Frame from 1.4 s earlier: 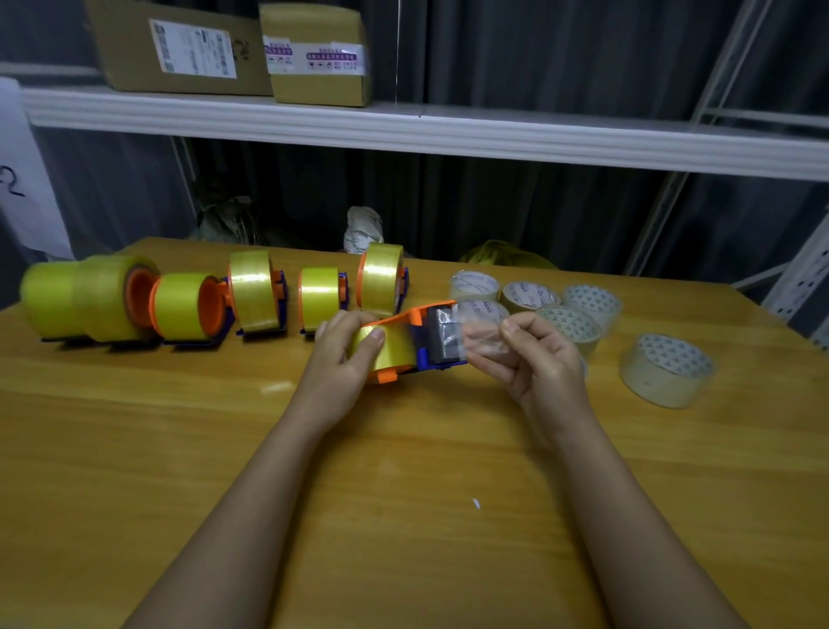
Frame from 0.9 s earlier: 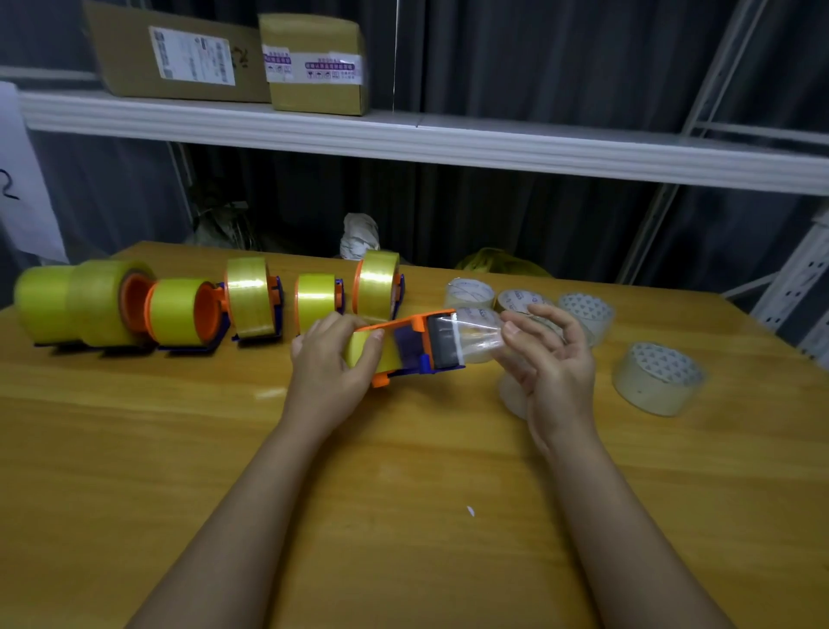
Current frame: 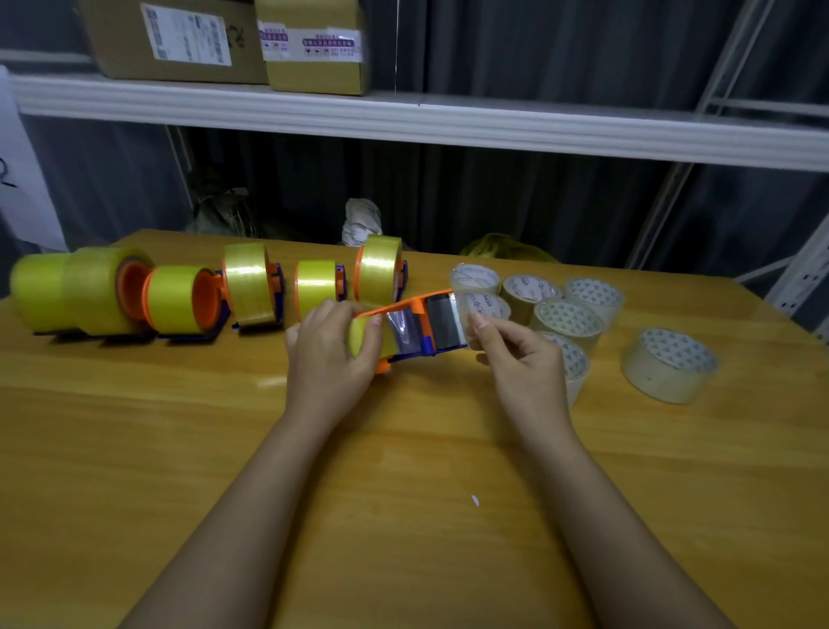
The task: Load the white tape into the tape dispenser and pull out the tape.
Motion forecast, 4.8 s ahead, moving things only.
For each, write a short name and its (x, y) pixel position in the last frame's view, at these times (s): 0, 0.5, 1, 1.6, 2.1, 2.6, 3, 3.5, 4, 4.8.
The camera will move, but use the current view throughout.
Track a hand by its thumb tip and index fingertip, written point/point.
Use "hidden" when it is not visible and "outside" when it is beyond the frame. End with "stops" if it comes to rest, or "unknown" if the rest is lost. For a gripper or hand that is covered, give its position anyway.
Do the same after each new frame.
orange and blue dispenser with wide yellowish tape: (404, 329) (408, 331) (419, 331) (421, 327) (420, 327) (420, 327) (419, 327) (411, 324) stops
left hand: (378, 314)/(372, 321) (382, 316)/(372, 320) (388, 319)/(385, 316) (393, 318)/(386, 315) (388, 318)/(385, 313) (386, 318)/(387, 316) (386, 318)/(386, 316) (379, 314)/(384, 314) (380, 301)/(388, 304) (377, 296)/(386, 307)
right hand: (475, 318)/(467, 314) (478, 321)/(478, 318) (496, 317)/(493, 311) (500, 310)/(506, 303) (493, 318)/(509, 300) (492, 320)/(497, 311) (490, 320)/(484, 314) (503, 309)/(469, 313) (469, 322)/(465, 277) (443, 330)/(465, 284)

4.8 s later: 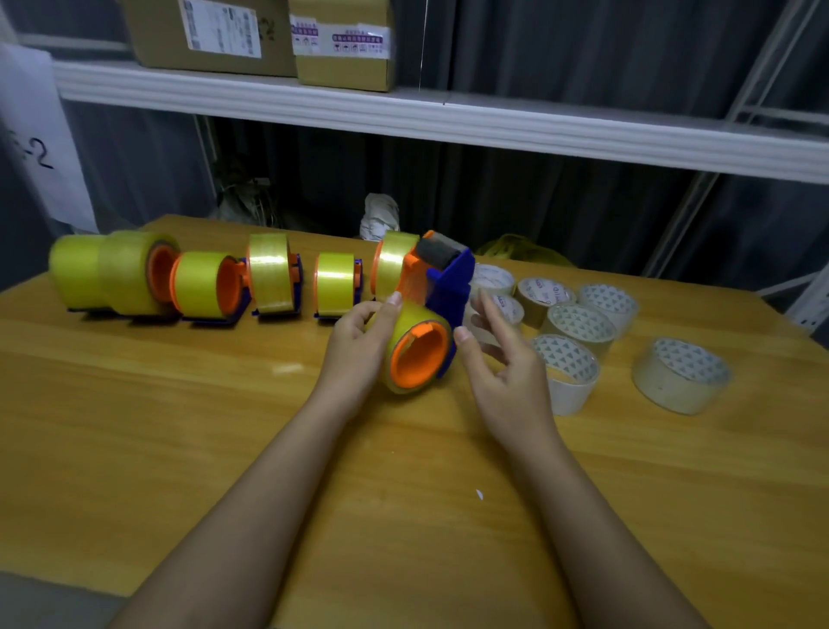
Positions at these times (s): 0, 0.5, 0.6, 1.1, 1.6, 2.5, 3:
orange and blue dispenser with wide yellowish tape: (425, 318) (426, 296) (426, 285) (458, 271) (468, 277) (460, 271) (445, 281)
left hand: (395, 291)/(403, 303) (423, 255)/(421, 295) (430, 240)/(429, 279) (449, 240)/(460, 256) (470, 233)/(446, 243) (414, 220)/(405, 206) (406, 251)/(387, 231)
right hand: (458, 328)/(481, 284) (496, 300)/(487, 282) (496, 304)/(488, 281) (511, 307)/(509, 307) (518, 253)/(515, 245) (459, 243)/(474, 259) (443, 240)/(459, 274)

